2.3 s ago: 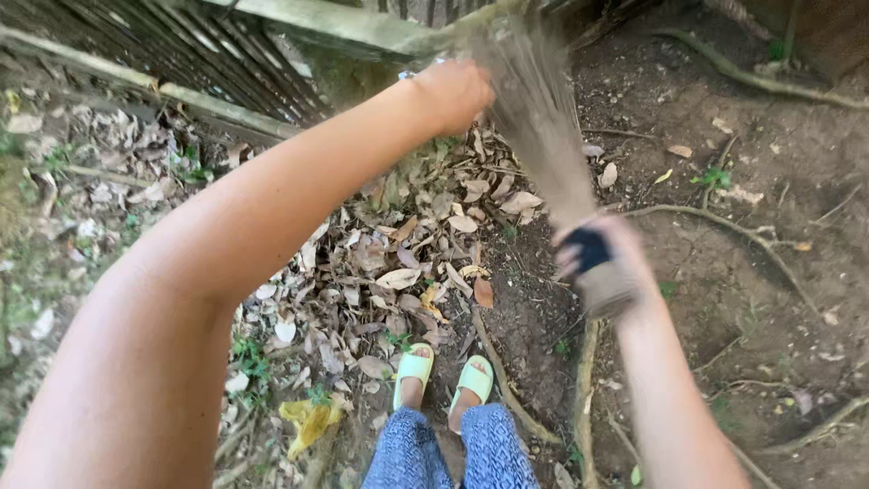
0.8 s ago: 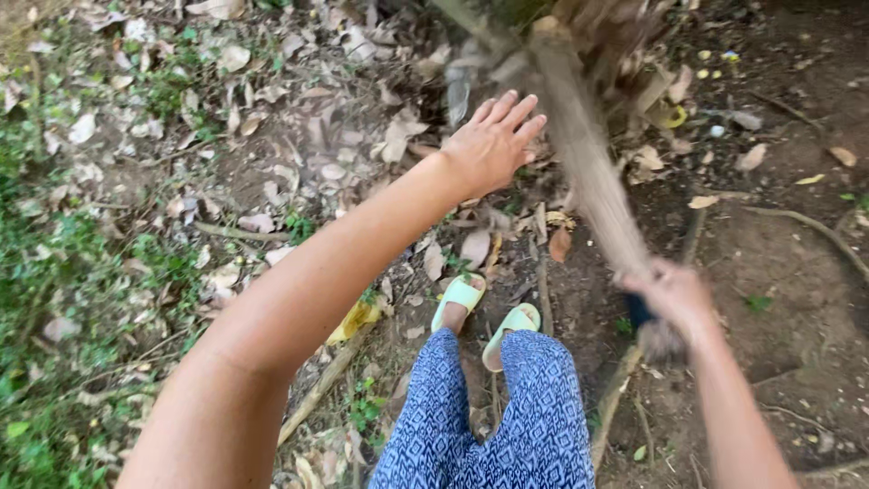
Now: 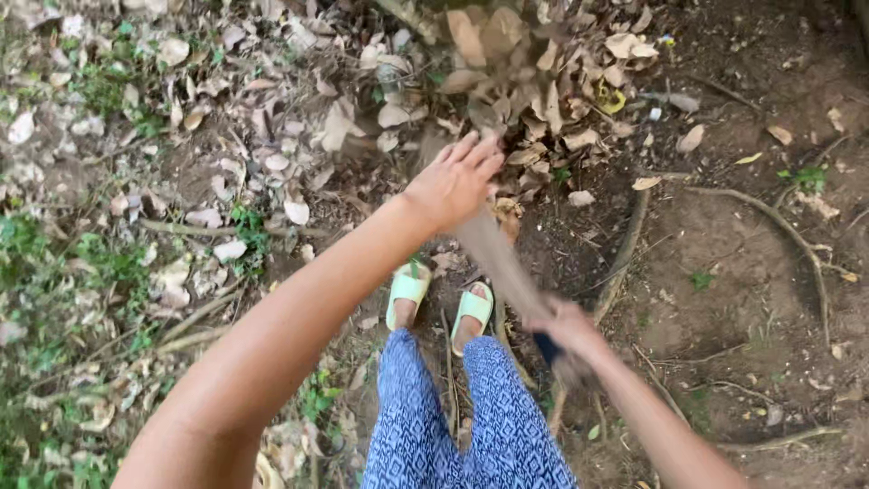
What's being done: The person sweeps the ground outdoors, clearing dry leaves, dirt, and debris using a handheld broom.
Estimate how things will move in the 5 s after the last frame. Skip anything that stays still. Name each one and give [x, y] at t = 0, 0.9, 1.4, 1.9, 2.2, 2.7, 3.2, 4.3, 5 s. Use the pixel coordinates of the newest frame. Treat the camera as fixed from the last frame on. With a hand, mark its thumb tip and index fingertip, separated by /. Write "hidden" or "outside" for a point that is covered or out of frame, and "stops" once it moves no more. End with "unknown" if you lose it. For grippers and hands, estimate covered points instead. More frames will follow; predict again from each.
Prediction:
stick broom with black binding: [505, 269] [488, 208] [490, 290] [507, 280] [544, 319] [693, 316] [813, 356] outside outside
pile of dry brown leaves: [523, 82] [524, 121] [547, 110] [568, 108] [623, 100] stops
left hand: [492, 189]/[499, 153] [451, 221]/[456, 189] [431, 219]/[442, 180] [467, 227]/[485, 185] [530, 219]/[550, 177] [709, 188]/[736, 150] [851, 266]/outside outside outside
right hand: [522, 324]/[534, 294] [495, 262]/[508, 252] [505, 355]/[523, 327] [515, 388]/[549, 343] [541, 419]/[580, 363] [663, 397]/[708, 356] [769, 429]/[798, 393] outside outside

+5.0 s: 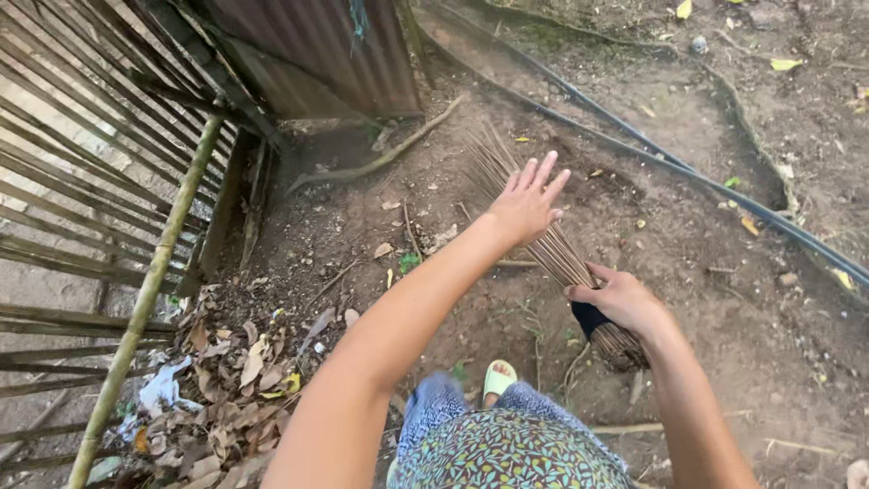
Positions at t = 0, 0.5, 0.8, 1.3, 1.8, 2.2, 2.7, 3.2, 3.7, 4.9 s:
stick broom with black binding: [559, 258] [586, 206] [618, 142] [713, 142] [815, 164] [845, 187] [812, 189] [824, 157] [859, 115] [859, 115]
left hand: [560, 214]/[564, 169] [587, 151]/[598, 111] [624, 103]/[642, 62] [720, 109]/[752, 78] [829, 114]/[865, 95] outside outside outside outside outside
right hand: [575, 293]/[584, 269] [585, 223]/[601, 210] [617, 167]/[628, 160] [700, 162]/[698, 166] [790, 177]/[782, 188] [816, 189]/[802, 200] [795, 174]/[784, 180] [801, 145]/[790, 150] [819, 105]/[812, 121] [842, 107]/[826, 118]

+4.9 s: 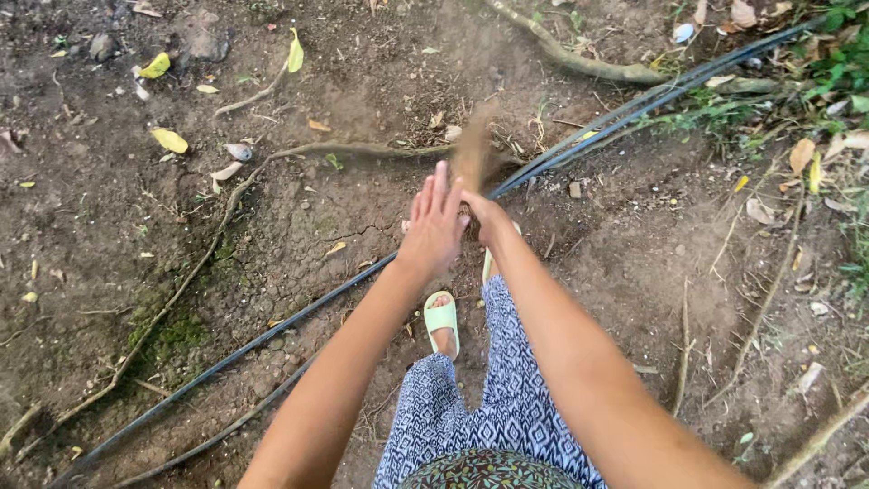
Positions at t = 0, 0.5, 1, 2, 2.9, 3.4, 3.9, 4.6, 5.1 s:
stick broom with black binding: [470, 170] [518, 155] [584, 121] [597, 99] outside outside outside outside outside
left hand: [463, 218]/[456, 177] [489, 166]/[480, 122] [573, 108]/[573, 64] [611, 70]/[615, 26] outside outside outside outside outside
right hand: [459, 192]/[456, 192] [496, 178]/[498, 180] [561, 162]/[565, 159] [577, 135]/[573, 139] outside outside outside outside outside

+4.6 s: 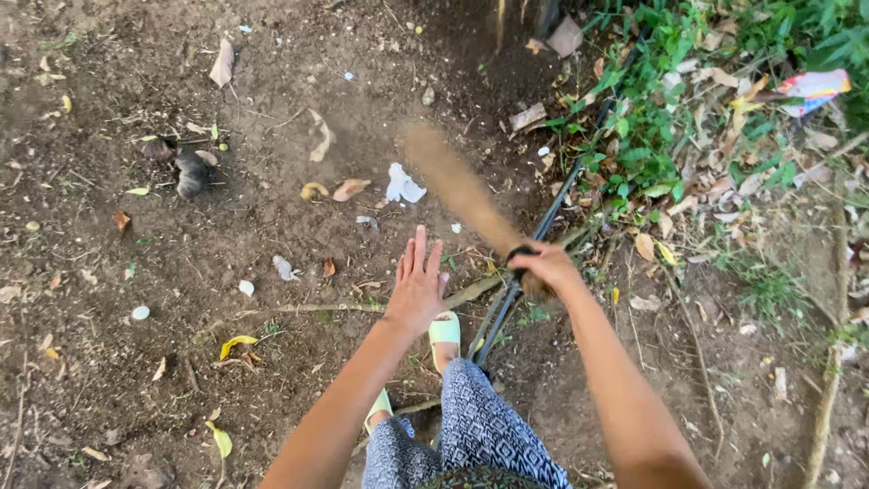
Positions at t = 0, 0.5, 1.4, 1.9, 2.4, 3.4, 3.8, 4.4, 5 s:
stick broom with black binding: [475, 206] [489, 199] [494, 198] [404, 230] [379, 273] [247, 304] [352, 279] [319, 208] [203, 250]
crumpled white paper: [403, 185] [403, 185] [403, 185] [280, 223] [222, 251] [92, 356] [171, 379] stops
left hand: [445, 276]/[436, 240] [435, 273]/[425, 238] [431, 269]/[418, 237] [389, 251]/[370, 217] [332, 277]/[309, 243] [189, 313]/[155, 287] [192, 301]/[160, 276] [216, 289]/[179, 261] [213, 202]/[176, 168]
right hand: [512, 273]/[518, 245] [531, 241]/[536, 210] [492, 246]/[505, 230] [453, 281]/[453, 266] [368, 312]/[378, 309] [289, 322]/[292, 304] [333, 307]/[345, 301] [337, 243]/[349, 245] [265, 255]/[264, 248]

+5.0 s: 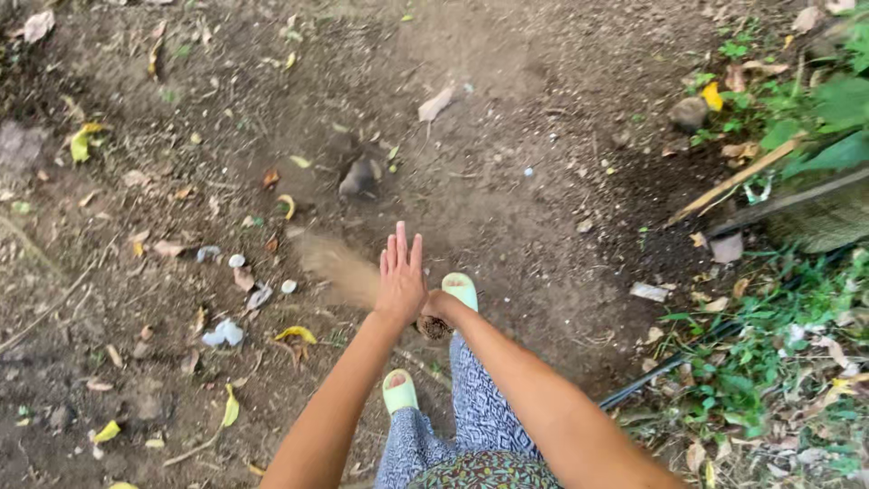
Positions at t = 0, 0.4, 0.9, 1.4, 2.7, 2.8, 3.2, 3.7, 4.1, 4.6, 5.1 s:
stick broom with black binding: [364, 283] [486, 211] [545, 130] [415, 26] outside outside outside outside outside outside outside
left hand: [422, 275]/[414, 235] [451, 209]/[438, 168] [397, 136]/[381, 98] [366, 76]/[354, 39] outside outside outside outside outside outside outside
right hand: [412, 318]/[410, 307] [524, 253]/[520, 248] [537, 127]/[539, 130] [455, 62]/[456, 60] outside outside outside outside outside outside outside

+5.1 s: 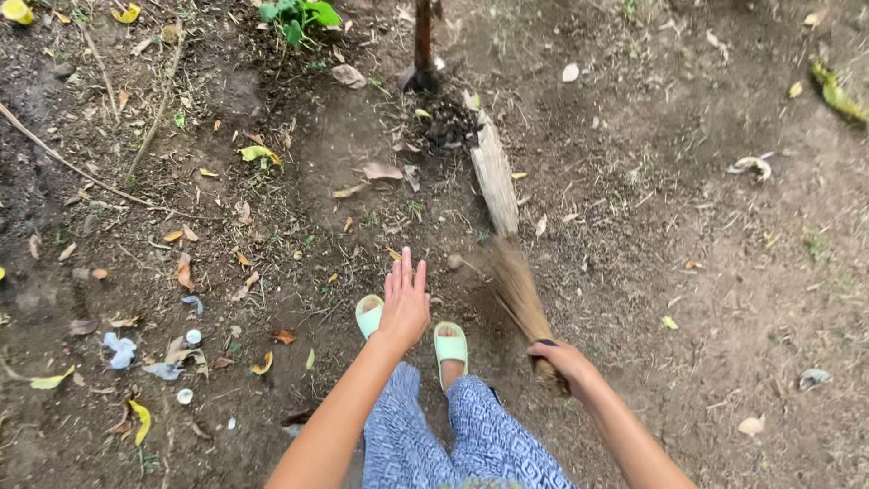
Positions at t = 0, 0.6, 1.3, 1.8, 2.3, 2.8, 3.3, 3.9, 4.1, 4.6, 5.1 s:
stick broom with black binding: [525, 312] [337, 220] [334, 134] [372, 116] [340, 128] [256, 162] [297, 170] [329, 246] [233, 192] [278, 289] [186, 227]
left hand: [427, 297]/[418, 260] [334, 259]/[320, 224] [298, 227]/[273, 201] [304, 184]/[277, 161] [285, 189]/[249, 174] [269, 217]/[227, 201] [259, 227]/[216, 214] [263, 255]/[223, 244] [239, 270]/[198, 261] [215, 292]/[166, 299] [201, 313]/[154, 309]
right hand: [531, 350]/[530, 354] [367, 253]/[375, 262] [351, 143]/[357, 151] [354, 111]/[363, 114] [338, 146]/[347, 153] [303, 164]/[310, 169] [299, 166]/[315, 171] [309, 268]/[325, 269] [239, 189]/[249, 189] [267, 270]/[281, 268] [231, 235]/[243, 228]

